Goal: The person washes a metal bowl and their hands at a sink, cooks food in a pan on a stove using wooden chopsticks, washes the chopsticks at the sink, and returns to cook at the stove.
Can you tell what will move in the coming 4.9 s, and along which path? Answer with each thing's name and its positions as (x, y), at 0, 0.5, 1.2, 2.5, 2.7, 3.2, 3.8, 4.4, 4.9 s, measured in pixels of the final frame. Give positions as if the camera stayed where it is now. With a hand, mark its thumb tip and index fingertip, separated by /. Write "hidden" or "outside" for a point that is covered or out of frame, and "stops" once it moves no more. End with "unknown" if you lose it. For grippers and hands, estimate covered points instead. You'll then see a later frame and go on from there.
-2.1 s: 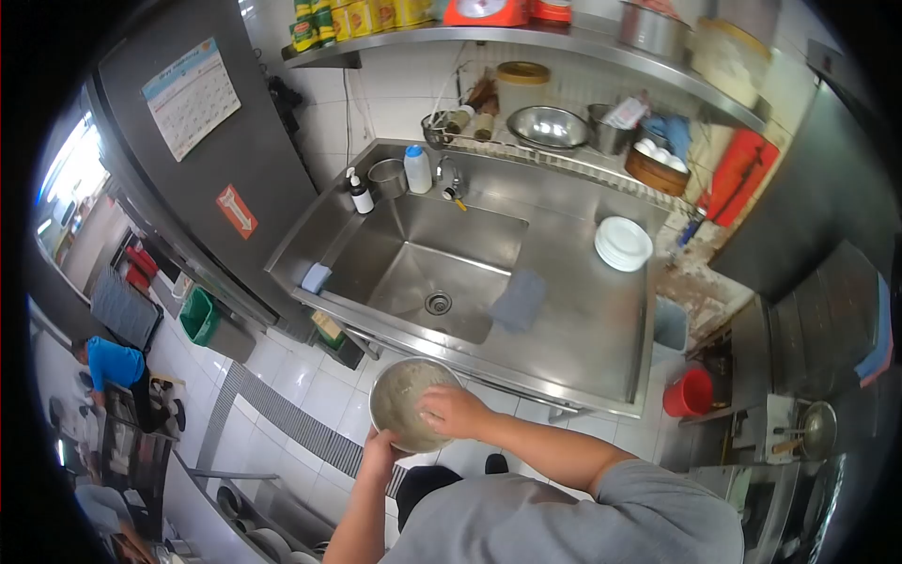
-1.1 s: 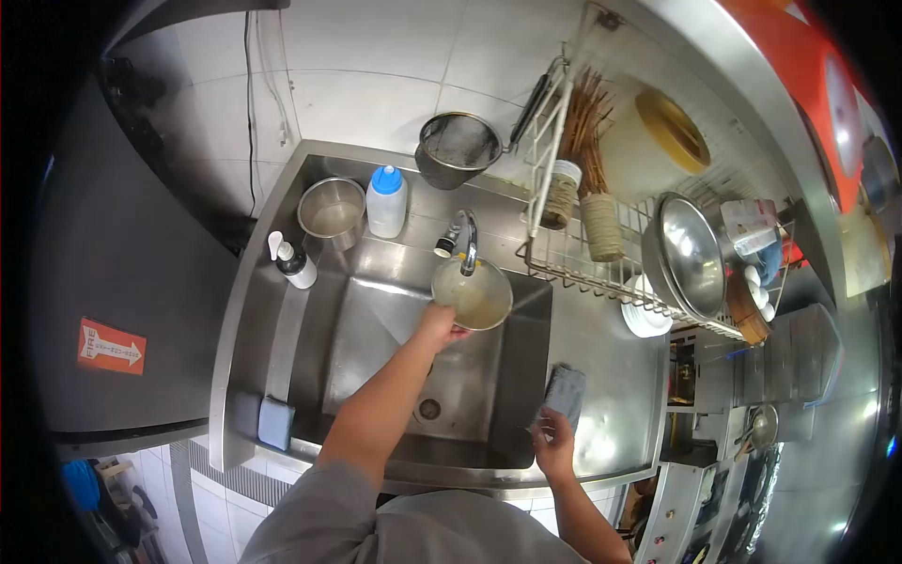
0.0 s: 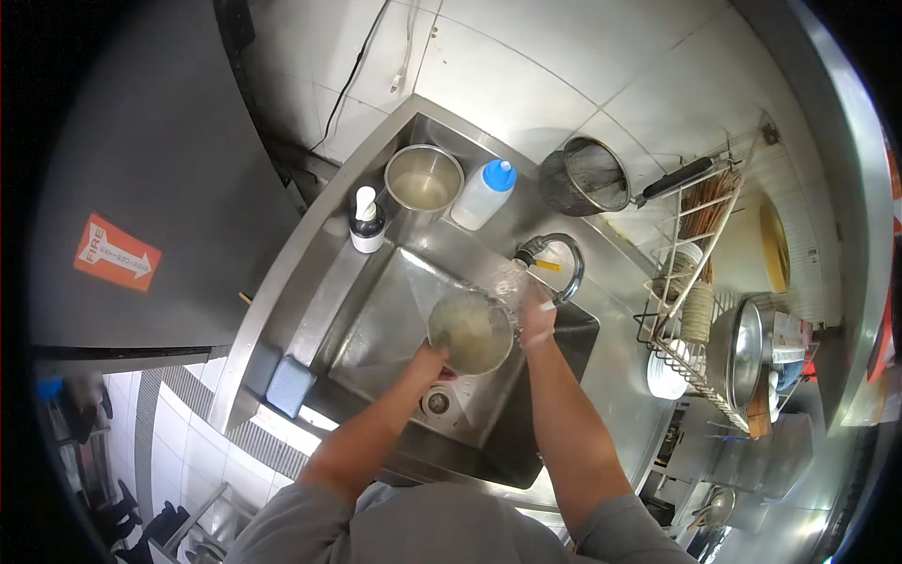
metal mixing bowl: (469, 331) (500, 302) (482, 315) (480, 319) (476, 354) (460, 327) (492, 325) (517, 324) (496, 356)
left hand: (449, 347)/(444, 339) (480, 332)/(480, 337) (469, 341)/(468, 345) (454, 336)/(452, 334) (446, 340)/(441, 325) (437, 344)/(441, 339) (472, 301)/(460, 295) (480, 310)/(487, 322) (452, 313)/(468, 327)
right hand: (526, 284)/(525, 281) (516, 329)/(531, 302) (487, 337)/(507, 322) (511, 323)/(517, 300) (512, 341)/(513, 326) (496, 294)/(501, 301) (519, 338)/(533, 329) (517, 355)/(535, 354) (536, 369)/(512, 382)

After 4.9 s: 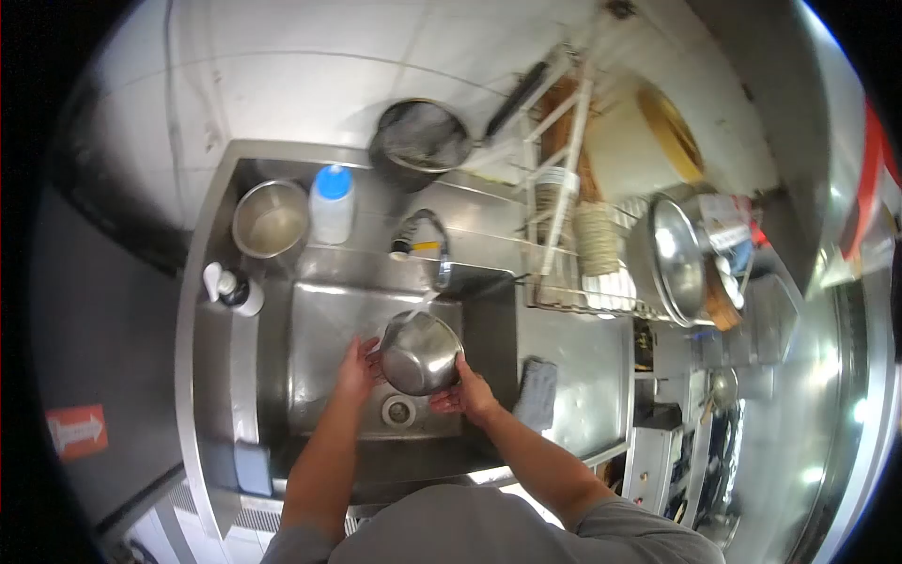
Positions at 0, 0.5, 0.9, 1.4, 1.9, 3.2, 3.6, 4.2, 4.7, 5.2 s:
metal mixing bowl: (420, 352) (606, 412) (685, 259) (685, 259) (685, 259) (685, 259) (685, 259) (685, 259) hidden hidden
left hand: (355, 333)/(379, 338) (391, 326)/(414, 329) (390, 341)/(405, 340) (417, 280)/(443, 290) (415, 287)/(410, 291) (410, 351)/(405, 317) (406, 419)/(405, 400) (586, 463)/(591, 456) (553, 475)/(548, 472) (640, 499)/(639, 495)
right hand: (457, 355)/(442, 374) (619, 459)/(643, 425) (707, 357)/(712, 341) (420, 296)/(421, 300) (425, 277)/(409, 279) (490, 441)/(492, 418) (532, 478)/(536, 451) outside outside outside

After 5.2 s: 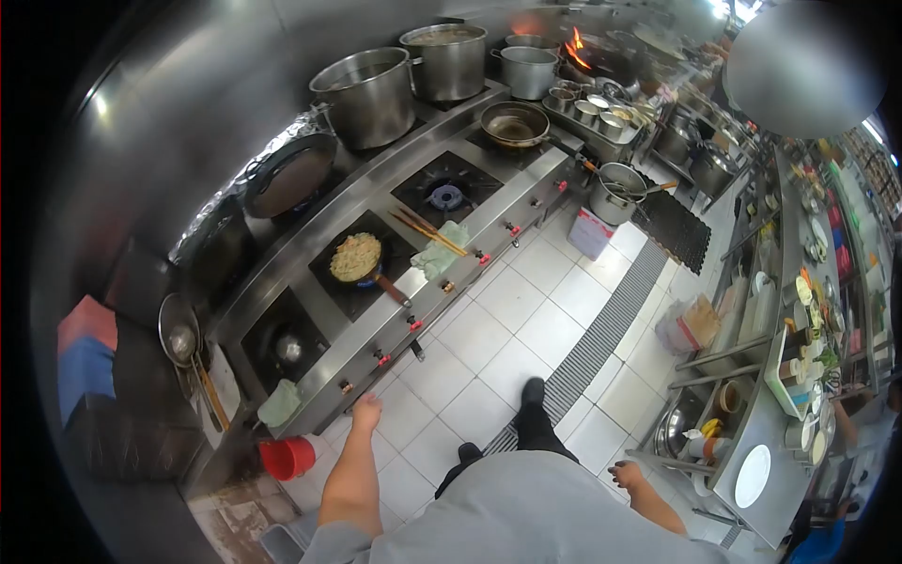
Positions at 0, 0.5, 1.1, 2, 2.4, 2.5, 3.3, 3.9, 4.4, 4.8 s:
long wooden chopstick: (427, 233) (427, 233) (427, 233) (427, 233) (427, 233) (427, 233) (443, 228) (535, 192) (444, 223) (389, 244)
long wooden chopstick: (433, 230) (433, 230) (433, 230) (433, 230) (433, 230) (433, 230) (449, 226) (540, 188) (450, 219) (394, 240)
left hand: (379, 399)/(375, 392) (420, 350)/(413, 350) (416, 321)/(407, 332) (420, 332)/(408, 346) (469, 294)/(467, 298) (482, 270)/(480, 273) (463, 252)/(471, 257) (535, 260)/(543, 273) (484, 287)/(492, 295) (430, 289)/(433, 284)
right hand: (608, 471)/(610, 464) (626, 355)/(626, 350) (621, 372)/(626, 372) (621, 353)/(626, 354) (621, 359)/(626, 359) (623, 363)/(628, 361) (633, 394)/(633, 402) (540, 252)/(532, 255) (475, 279)/(478, 283) (436, 301)/(437, 303)

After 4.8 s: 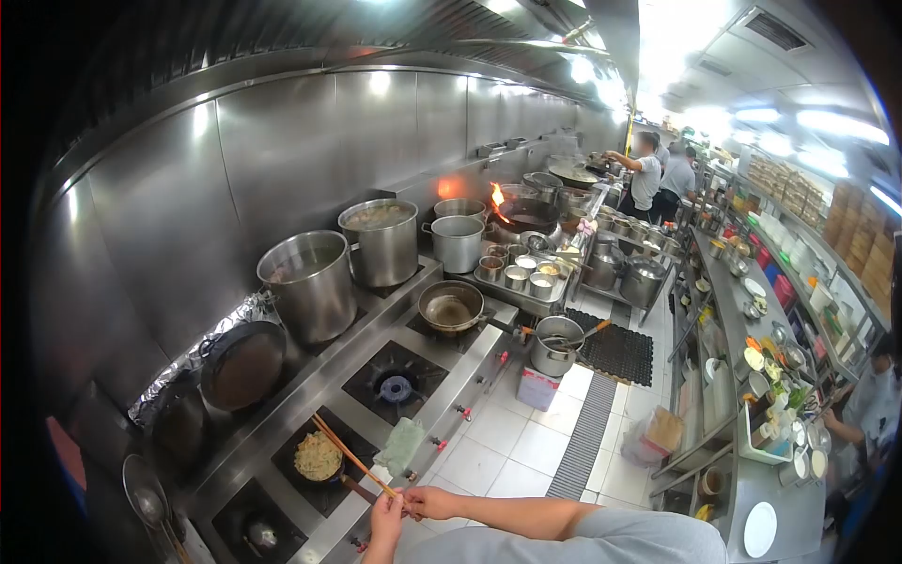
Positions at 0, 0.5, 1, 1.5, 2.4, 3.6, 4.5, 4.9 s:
long wooden chopstick: (354, 458) (313, 503) (295, 526) (309, 524) (282, 477) (297, 483) (314, 480) (314, 487)
long wooden chopstick: (358, 455) (402, 453) (406, 439) (390, 430) (322, 429) (335, 444) (348, 440) (349, 440)
left hand: (400, 494)/(401, 488) (321, 534)/(329, 535) (320, 555)/(326, 554) (338, 550)/(340, 547) (282, 512)/(280, 514) (292, 510)/(290, 512) (305, 506)/(304, 507) (300, 514)/(300, 515)
right hand: (408, 505)/(408, 505) (427, 473)/(427, 471) (436, 448)/(441, 452) (427, 442)/(429, 442) (356, 425)/(353, 421) (367, 433)/(365, 432) (377, 426)/(379, 428) (377, 426)/(378, 427)

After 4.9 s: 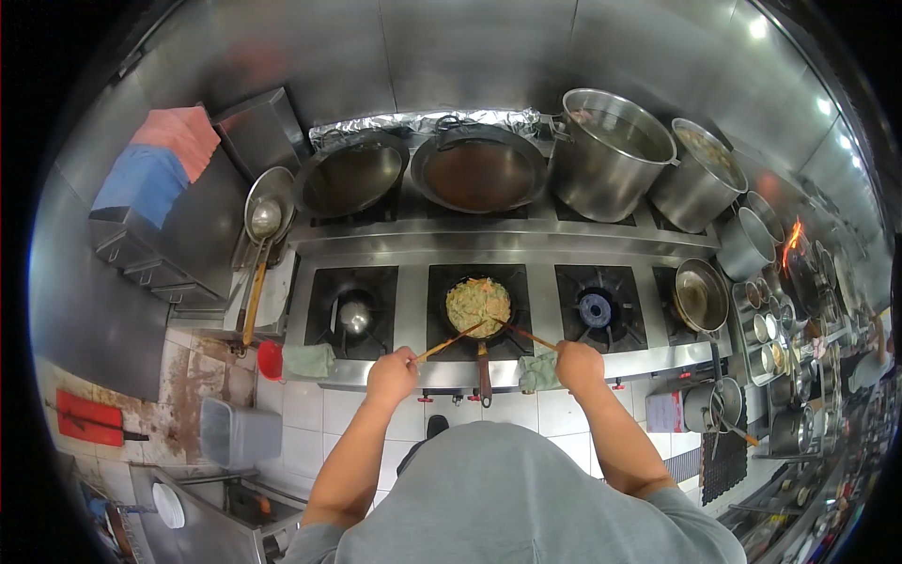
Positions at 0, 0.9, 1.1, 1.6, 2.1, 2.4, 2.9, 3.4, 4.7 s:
long wooden chopstick: (450, 343) (414, 338) (430, 329) (396, 315) (340, 322) (295, 408) (322, 465) (345, 539) (286, 461)
long wooden chopstick: (526, 334) (529, 329) (521, 319) (408, 326) (343, 322) (298, 408) (325, 463) (347, 537) (289, 461)
green cleaning cloth: (540, 372) (540, 372) (540, 372) (540, 372) (540, 372) (556, 361) (550, 270) (455, 249) (417, 361)
left hand: (413, 360)/(411, 358) (394, 378)/(389, 382) (414, 382)/(419, 388) (418, 352)/(437, 349) (350, 373)/(355, 378) (317, 448)/(321, 453) (349, 491)/(357, 496) (372, 553)/(380, 560) (304, 490)/(309, 500)
right hand: (565, 354)/(564, 352) (566, 359)/(568, 357) (536, 367)/(533, 368) (430, 373)/(430, 370) (518, 381)/(525, 367) (534, 400)/(540, 368) (528, 283)/(536, 267) (426, 270)/(439, 263) (419, 402)/(404, 376)

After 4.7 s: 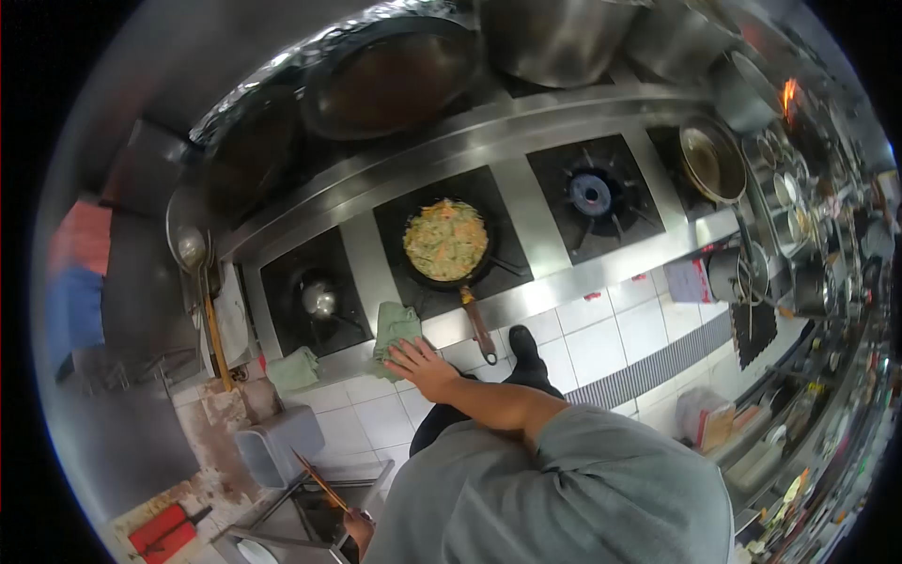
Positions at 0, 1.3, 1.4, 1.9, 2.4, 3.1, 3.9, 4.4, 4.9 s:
long wooden chopstick: (321, 482) (341, 413) (331, 381) (388, 269) (500, 320) (608, 371) (638, 500) (611, 432) (572, 404)
long wooden chopstick: (324, 481) (345, 411) (334, 379) (397, 273) (507, 326) (636, 374) (638, 501) (612, 432) (583, 413)
green cleaning cloth: (396, 336) (689, 227) stops
left hand: (350, 502)/(359, 509) (374, 439)/(384, 444) (370, 415)/(380, 417) (432, 353)/(437, 342) (472, 412)/(481, 379) (561, 471)/(586, 436) (445, 445)/(446, 437) (447, 473)/(439, 462) (422, 502)/(424, 497)
right hand: (418, 376)/(390, 356) (654, 269)/(668, 245) (620, 289)/(624, 273) (433, 376)/(434, 376) (480, 397)/(465, 393) (594, 426)/(582, 426) (620, 507)/(616, 512) (603, 458)/(610, 461) (592, 450)/(601, 447)

